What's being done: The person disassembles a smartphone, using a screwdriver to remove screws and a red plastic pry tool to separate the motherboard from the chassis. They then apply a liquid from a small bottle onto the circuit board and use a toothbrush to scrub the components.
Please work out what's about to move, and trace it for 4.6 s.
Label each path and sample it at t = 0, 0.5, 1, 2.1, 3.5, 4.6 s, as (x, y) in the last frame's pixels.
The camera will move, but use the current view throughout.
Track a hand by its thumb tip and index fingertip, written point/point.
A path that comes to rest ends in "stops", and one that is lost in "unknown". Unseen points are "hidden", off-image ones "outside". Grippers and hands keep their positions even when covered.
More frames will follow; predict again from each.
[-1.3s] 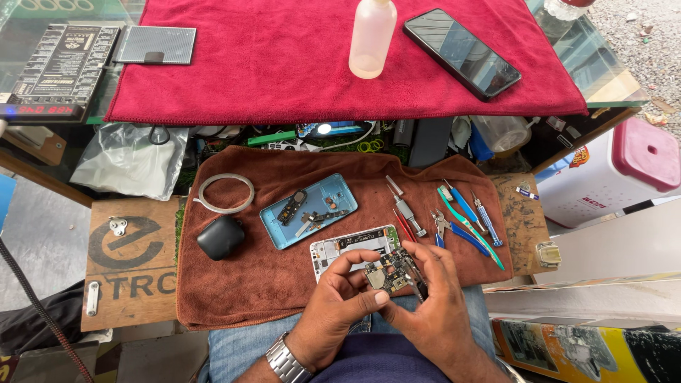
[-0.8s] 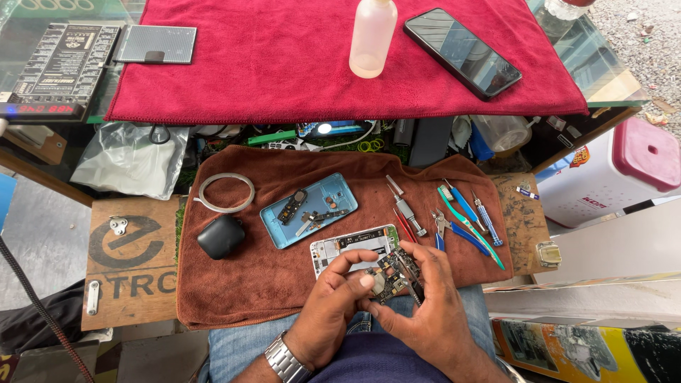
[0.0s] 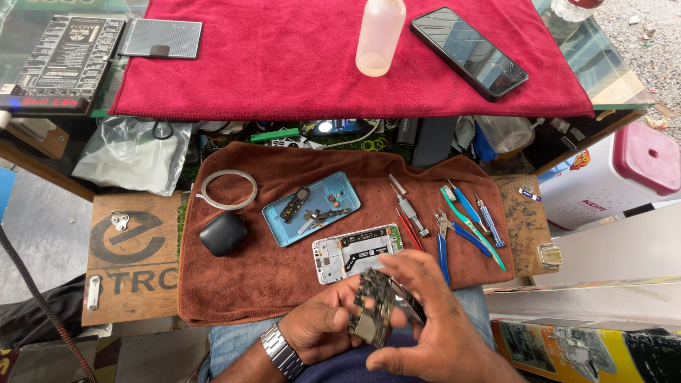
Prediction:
phone motherboard: (372, 306) (320, 247) (326, 256) (332, 259) (336, 258) (356, 282)
gray utility knife: (411, 304) (394, 325) (386, 318) (401, 318) (401, 315) (405, 269)
small metal shield cover: (365, 328) (333, 269) (338, 277) (341, 280) (345, 277) (376, 280)
left hand: (340, 310)/(394, 273) (301, 280)/(323, 202) (313, 285)/(327, 208) (313, 284)/(337, 215) (320, 279)/(343, 219) (348, 313)/(372, 243)
right hand: (376, 369)/(383, 261) (405, 344)/(385, 303) (396, 334)/(385, 311) (400, 342)/(398, 306) (397, 329)/(398, 289) (388, 277)/(385, 271)

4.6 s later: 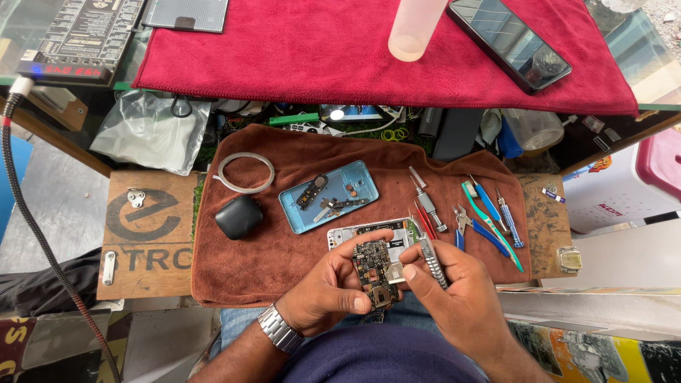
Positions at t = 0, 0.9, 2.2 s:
phone motherboard: (376, 273) (291, 219) (317, 229)
gray utility knife: (433, 264) (377, 199) (386, 200)
left hand: (368, 305)/(392, 235) (267, 244)/(301, 182) (301, 253)/(331, 191)
right hand: (407, 271)/(404, 263) (365, 207)/(364, 204) (395, 43)/(428, 13)

